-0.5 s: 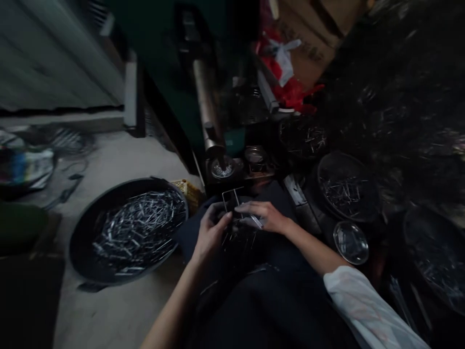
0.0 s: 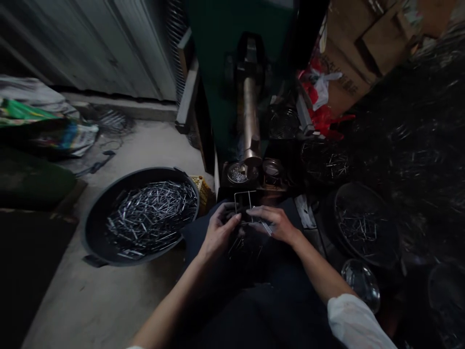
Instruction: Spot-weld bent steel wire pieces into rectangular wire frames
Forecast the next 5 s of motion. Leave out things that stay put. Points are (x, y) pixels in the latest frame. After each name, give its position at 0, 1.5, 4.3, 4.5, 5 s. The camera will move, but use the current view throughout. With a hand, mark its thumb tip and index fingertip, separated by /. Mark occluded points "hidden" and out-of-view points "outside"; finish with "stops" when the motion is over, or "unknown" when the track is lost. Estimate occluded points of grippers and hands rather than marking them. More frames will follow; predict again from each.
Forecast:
bent steel wire frame: (243, 204) (241, 186) hidden hidden hidden
bunch of short steel rods: (266, 228) (264, 201) (289, 216) (285, 215) (294, 218)
left hand: (243, 215)/(238, 208) (241, 190)/(236, 185) (246, 287)/(242, 268) (241, 253)/(239, 246) (229, 257)/(233, 255)
right hand: (253, 227)/(246, 213) (251, 199)/(254, 193) (285, 213)/(284, 211) (282, 211)/(283, 209) (286, 217)/(290, 218)

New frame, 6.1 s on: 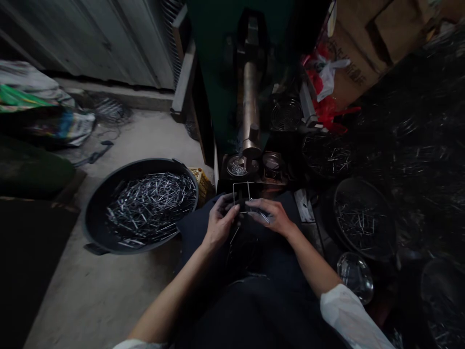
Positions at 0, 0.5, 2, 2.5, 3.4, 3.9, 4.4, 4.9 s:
bent steel wire frame: (241, 195) (241, 188) (237, 159) (155, 184) hidden hidden hidden hidden
bent steel wire frame: hidden hidden hidden hidden (243, 200) (244, 196) (242, 190) (239, 186)
bunch of short steel rods: (263, 217) (263, 211) (265, 175) (288, 206) (271, 215) (261, 214) (259, 210) (258, 207)
left hand: (241, 205)/(236, 196) (240, 199)/(236, 189) (237, 163)/(234, 159) (155, 180)/(157, 186) (235, 209)/(232, 211) (241, 204)/(239, 206) (240, 201)/(238, 201) (237, 198)/(235, 198)
right hand: (251, 216)/(245, 206) (251, 210)/(244, 200) (253, 170)/(254, 172) (277, 204)/(279, 201) (261, 218)/(261, 209) (249, 216)/(245, 201) (249, 211)/(244, 196) (248, 209)/(242, 193)

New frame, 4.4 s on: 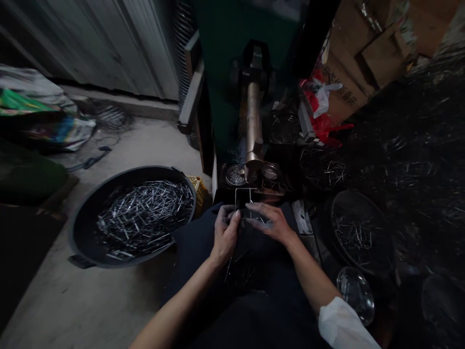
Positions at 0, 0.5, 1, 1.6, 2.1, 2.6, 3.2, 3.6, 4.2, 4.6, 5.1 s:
bent steel wire frame: (243, 201) (240, 196) (242, 195) (240, 173) (233, 171) hidden hidden hidden hidden hidden hidden
bent steel wire frame: hidden hidden hidden hidden hidden hidden hidden (238, 222) (245, 211) (243, 201) (241, 197)
bunch of short steel rods: (259, 221) (259, 218) (260, 212) (264, 188) (270, 195) (287, 222) (291, 220) (271, 230) (258, 228) (257, 220) (256, 215)
left hand: (241, 212)/(238, 212) (238, 208)/(235, 209) (240, 204)/(236, 205) (240, 178)/(236, 180) (233, 177)/(228, 178) (215, 225)/(212, 227) (234, 263)/(237, 266) (232, 234)/(228, 235) (246, 218)/(239, 222) (243, 210)/(237, 214) (241, 206)/(236, 210)
right hand: (249, 222)/(244, 206) (248, 220)/(243, 204) (249, 216)/(243, 202) (253, 186)/(253, 187) (267, 196)/(265, 194) (279, 219)/(286, 217) (284, 217)/(288, 217) (264, 236)/(264, 220) (251, 230)/(246, 214) (249, 222)/(244, 206) (249, 218)/(244, 202)

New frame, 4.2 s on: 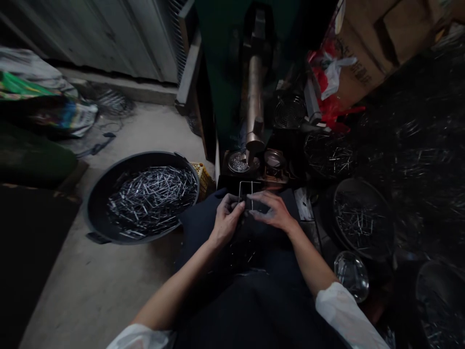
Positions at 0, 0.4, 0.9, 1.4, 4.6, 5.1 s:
bent steel wire frame: (246, 195) (243, 184) (242, 180) (241, 179) hidden hidden
bunch of short steel rods: (258, 211) (257, 203) (257, 199) (256, 196) hidden hidden
left hand: (246, 201)/(240, 205) (243, 193)/(237, 197) (241, 189)/(236, 193) (241, 187)/(236, 190) (247, 241)/(251, 233) (268, 273)/(264, 270)
right hand: (251, 213)/(246, 198) (250, 205)/(245, 189) (249, 201)/(244, 186) (248, 198)/(243, 183) unknown

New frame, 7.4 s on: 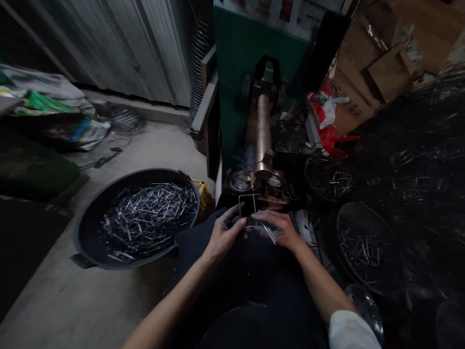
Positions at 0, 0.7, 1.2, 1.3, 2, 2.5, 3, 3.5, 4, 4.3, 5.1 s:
bent steel wire frame: (248, 208) (248, 201) (246, 178) (246, 178) (233, 181) hidden hidden hidden hidden hidden hidden
bent steel wire frame: hidden hidden hidden hidden hidden hidden (228, 255) (249, 221) (250, 212) (249, 206) (248, 199)
bunch of short steel rods: (269, 232) (270, 224) (274, 196) (274, 195) (283, 209) (287, 230) (299, 235) (274, 245) (272, 233) (270, 227) (272, 213)
left hand: (247, 219)/(243, 202) (249, 211)/(245, 197) (249, 185)/(246, 177) (249, 184)/(246, 175) (233, 187)/(229, 179) (230, 251)/(226, 251) (220, 263)/(221, 265) (244, 229)/(237, 233) (248, 223)/(247, 218) (247, 218)/(245, 213) (247, 204)/(244, 202)
right hand: (258, 231)/(252, 217) (256, 222)/(253, 210) (261, 192)/(258, 190) (261, 192)/(258, 191) (271, 207)/(270, 202) (279, 230)/(282, 226) (281, 232)/(290, 230) (257, 245)/(254, 231) (256, 235)/(252, 222) (257, 230)/(251, 217) (257, 214)/(257, 204)

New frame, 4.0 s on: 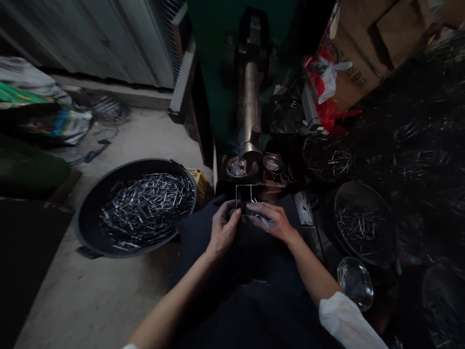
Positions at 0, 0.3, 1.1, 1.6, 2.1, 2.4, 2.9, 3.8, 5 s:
bent steel wire frame: (244, 198) (242, 192) (241, 185) (236, 160) (176, 189) hidden hidden hidden hidden
bent steel wire frame: hidden hidden hidden hidden hidden hidden hidden (247, 201) (240, 187)
bunch of short steel rods: (263, 219) (262, 214) (265, 199) (267, 176) (289, 207) (289, 217) (293, 216) (263, 221) (260, 207)
left hand: (242, 209)/(241, 204) (241, 204)/(239, 200) (240, 190)/(237, 188) (237, 167)/(233, 167) (177, 178)/(177, 183) (243, 228)/(241, 228) (244, 238)/(249, 240) (248, 212)/(242, 215) (242, 198)/(236, 201)
right hand: (251, 221)/(246, 208) (251, 216)/(245, 203) (251, 199)/(250, 190) (253, 174)/(251, 174) (280, 213)/(280, 208) (280, 221)/(283, 218) (285, 218)/(290, 219) (253, 223)/(248, 211) (248, 209)/(243, 198)

